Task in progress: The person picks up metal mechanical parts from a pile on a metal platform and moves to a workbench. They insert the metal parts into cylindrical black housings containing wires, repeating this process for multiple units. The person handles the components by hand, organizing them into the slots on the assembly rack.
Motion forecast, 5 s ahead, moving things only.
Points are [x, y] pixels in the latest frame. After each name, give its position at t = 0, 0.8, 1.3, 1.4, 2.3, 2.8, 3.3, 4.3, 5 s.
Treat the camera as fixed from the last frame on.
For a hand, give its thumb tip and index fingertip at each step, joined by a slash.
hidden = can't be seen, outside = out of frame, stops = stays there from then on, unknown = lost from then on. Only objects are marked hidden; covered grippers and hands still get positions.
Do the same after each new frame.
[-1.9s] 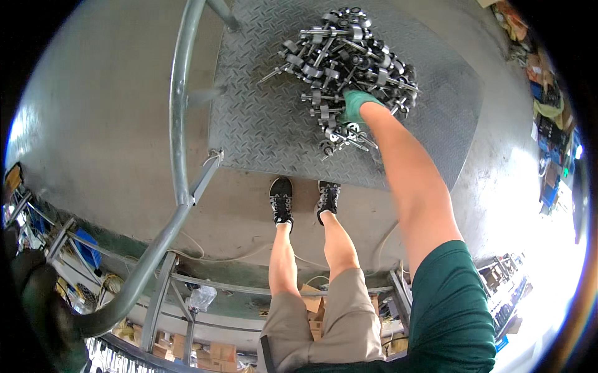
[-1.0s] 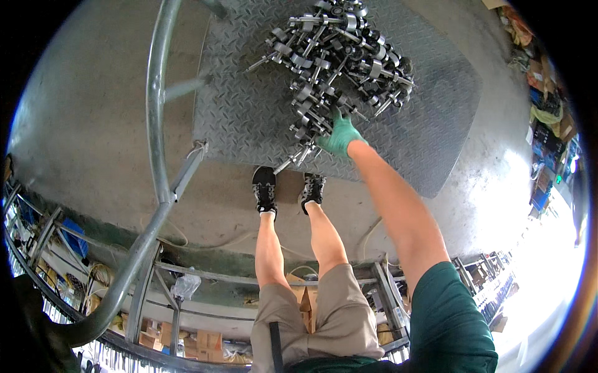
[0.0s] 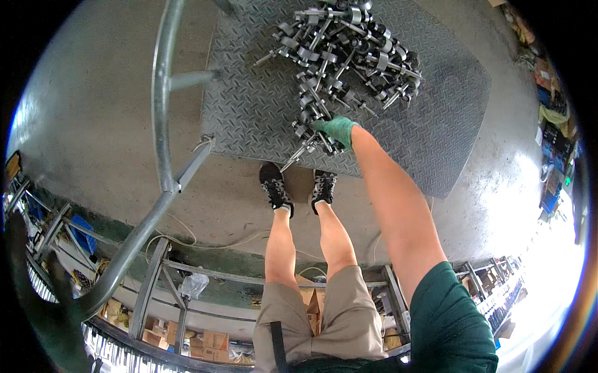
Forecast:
metal platform cart: [325, 89] [325, 89] [325, 89] [325, 89] [325, 89] [220, 16] [326, 18] [352, 34] [274, 36]
bunch of metal rotors: [316, 131] [294, 159] [274, 348] outside outside outside [98, 369] hidden outside
left hand: [73, 271]/[46, 237] [304, 186]/[293, 171] [285, 349]/[283, 323] [287, 366]/[278, 350] outside outside [93, 362]/[88, 356] unknown
right hand: [308, 127]/[319, 130] [298, 169]/[298, 148] [289, 370]/[265, 351] outside outside unknown

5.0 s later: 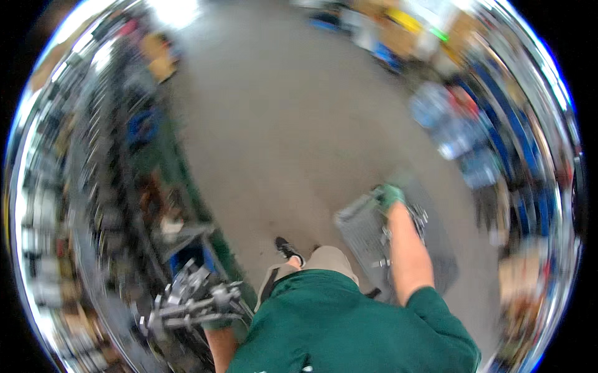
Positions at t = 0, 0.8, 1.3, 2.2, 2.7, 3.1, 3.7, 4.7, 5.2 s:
metal platform cart: [388, 238] [344, 184] hidden hidden hidden hidden hidden hidden hidden
bunch of metal rotors: [194, 300] outside outside outside outside outside hidden [155, 358] [155, 358]
left hand: [195, 290]/[203, 283] outside/[221, 365] outside outside outside outside outside outside outside
right hand: [379, 183]/[374, 182] [338, 143]/[332, 148] outside outside outside outside outside outside outside

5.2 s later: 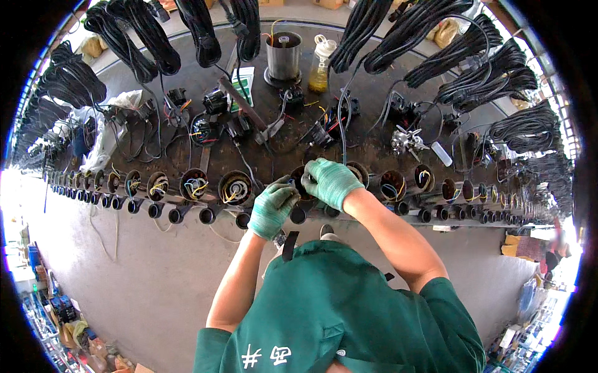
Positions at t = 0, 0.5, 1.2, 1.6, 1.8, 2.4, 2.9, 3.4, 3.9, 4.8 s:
bunch of metal rotors: [407, 142] [407, 142] [407, 142] [398, 143] [413, 140] [397, 134] stops
metal rotor with shaft: hidden hidden hidden hidden hidden [480, 141] [437, 194] [397, 164] [353, 173] [344, 178]
left hand: [296, 199]/[295, 191] [295, 197]/[294, 189] [291, 200]/[288, 186] [267, 258]/[258, 249] [271, 277]/[263, 271] [339, 205]/[346, 186] [329, 188]/[331, 178] [332, 179]/[333, 173] stops
right hand: [307, 180]/[312, 175] [308, 186]/[301, 176] [430, 142]/[427, 135] [402, 144]/[397, 135] [415, 139]/[410, 132] [480, 152]/[479, 136] [413, 201]/[417, 158] [378, 172]/[382, 154] [346, 179]/[346, 165] [348, 189]/[342, 172]

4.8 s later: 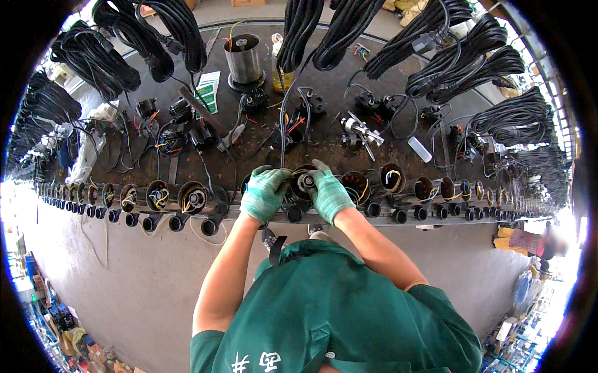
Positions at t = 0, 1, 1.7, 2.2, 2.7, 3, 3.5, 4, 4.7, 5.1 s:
bunch of metal rotors: [360, 132] [355, 130] [417, 144] [424, 143] [424, 143] [424, 143] [424, 143] [424, 143] [424, 143] [418, 143]
metal rotor with shaft: hidden hidden hidden [475, 143] [435, 181] [428, 197] [362, 181] [356, 185] [351, 188] [351, 188]
left hand: [287, 184]/[290, 174] [288, 186]/[290, 172] [281, 187]/[286, 171] [281, 186]/[285, 168] [350, 214]/[353, 187] [347, 209]/[350, 202] [340, 216]/[348, 206] [343, 219]/[350, 207] [345, 214]/[351, 205] [342, 206]/[346, 197]
right hand: [312, 192]/[306, 174] [361, 128]/[362, 125] [431, 137]/[431, 127] [457, 153]/[458, 135] [423, 194]/[428, 174] [407, 206]/[416, 185] [355, 178]/[355, 163] [344, 196]/[346, 177] [388, 183]/[387, 169] [418, 150]/[419, 137]

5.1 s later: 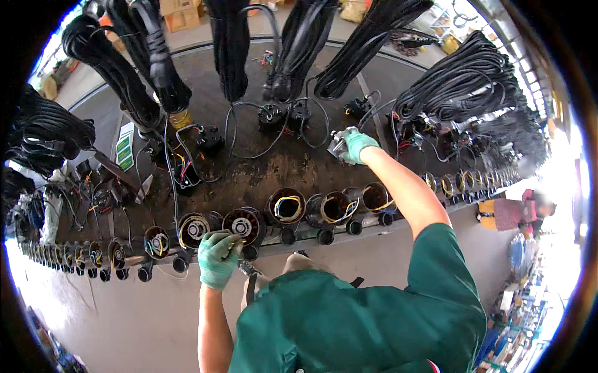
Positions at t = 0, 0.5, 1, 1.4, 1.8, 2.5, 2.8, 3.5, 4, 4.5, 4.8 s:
bunch of metal rotors: [341, 145] [346, 142] [330, 189] [327, 213] [343, 220] [314, 254] [227, 246] [261, 240] [304, 237] hidden hidden
metal rotor with shaft: hidden hidden hidden hidden hidden [423, 223] [395, 185] [379, 192] stops
metal rotor with shaft: hidden hidden hidden hidden hidden hidden hidden hidden hidden [229, 243] [266, 232]
left hand: [238, 245]/[238, 237] [237, 264]/[226, 250] [341, 210]/[327, 179] [335, 232]/[319, 203] [332, 240]/[325, 211] [302, 264]/[296, 237] [244, 256]/[233, 239] [275, 253]/[267, 227] [304, 247]/[303, 229] [245, 251]/[237, 239] [270, 245]/[265, 219]
right hand: [342, 154]/[341, 139] [347, 128]/[340, 127] [349, 212]/[339, 188] [374, 210]/[358, 203] [390, 208]/[379, 207] [441, 204]/[429, 205] [395, 206]/[391, 199] [321, 262]/[321, 227] [303, 251]/[311, 221] [339, 218]/[327, 214] [333, 225]/[320, 207]

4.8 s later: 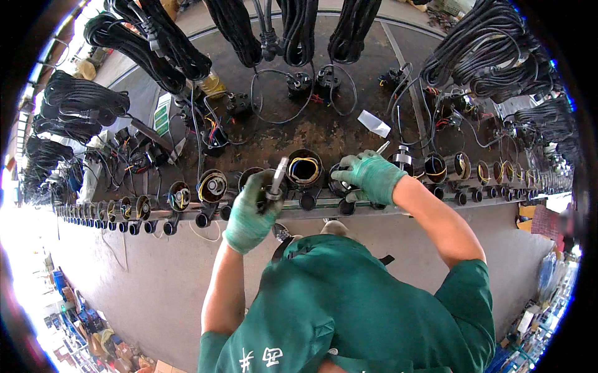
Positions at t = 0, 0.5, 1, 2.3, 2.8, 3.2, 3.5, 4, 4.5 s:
metal rotor with shaft: [403, 159] [403, 159] [403, 159] [403, 159] [403, 159] [403, 159] [403, 159] [403, 159] [422, 158]
metal rotor with shaft: [353, 173] [347, 169] [347, 169] [347, 169] [347, 169] [361, 169] [394, 146] [457, 126] [482, 132]
metal rotor with shaft: [273, 189] [302, 169] [350, 148] [301, 169] stops
left hand: [277, 203]/[273, 176] [312, 178]/[306, 158] [304, 157]/[293, 134] [318, 199]/[316, 196] [321, 199]/[306, 198] [329, 200]/[322, 191] [343, 198]/[339, 178] [358, 194]/[352, 186] [337, 186]/[337, 178]
right hand: [350, 193]/[337, 173] [330, 191]/[335, 161] [361, 163]/[369, 146] [304, 175]/[304, 168] [355, 173]/[349, 164] [358, 189]/[349, 182] [376, 169]/[373, 147] [427, 119]/[426, 113] [433, 129]/[441, 117]

